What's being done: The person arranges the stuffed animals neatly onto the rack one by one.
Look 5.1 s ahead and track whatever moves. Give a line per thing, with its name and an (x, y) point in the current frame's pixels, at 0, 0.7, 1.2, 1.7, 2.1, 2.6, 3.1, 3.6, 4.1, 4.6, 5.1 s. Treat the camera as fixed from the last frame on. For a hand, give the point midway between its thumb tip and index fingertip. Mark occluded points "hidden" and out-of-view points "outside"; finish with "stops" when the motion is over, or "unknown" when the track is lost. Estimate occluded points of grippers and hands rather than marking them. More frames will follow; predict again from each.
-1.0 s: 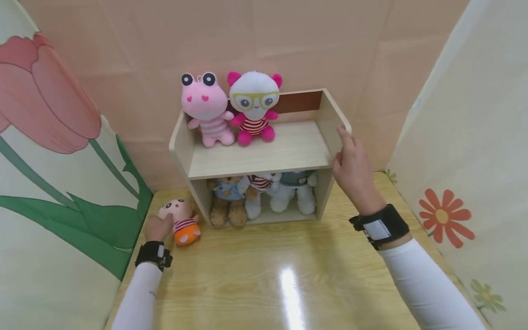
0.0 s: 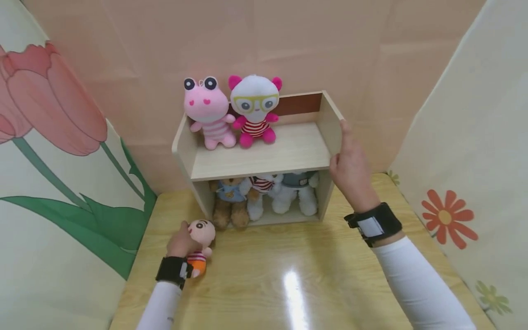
boy plush doll with striped shirt and orange shorts: (200, 243) (300, 141) (305, 103) stops
left hand: (209, 236) (306, 138) (315, 102) (318, 102) (317, 102) (316, 101) (318, 100) (309, 110) (280, 122) (280, 128) (281, 128)

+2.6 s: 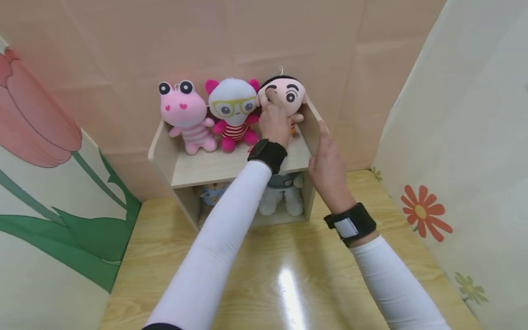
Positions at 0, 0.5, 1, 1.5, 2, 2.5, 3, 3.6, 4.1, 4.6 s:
left hand: (296, 103) (297, 101) (288, 112) (260, 124) (261, 130) (261, 131) (260, 134) (256, 138) (187, 141) unknown
right hand: (333, 139) (333, 139) (332, 139) (331, 139) (331, 139) (331, 139) (302, 127) (294, 111) (301, 98) unknown

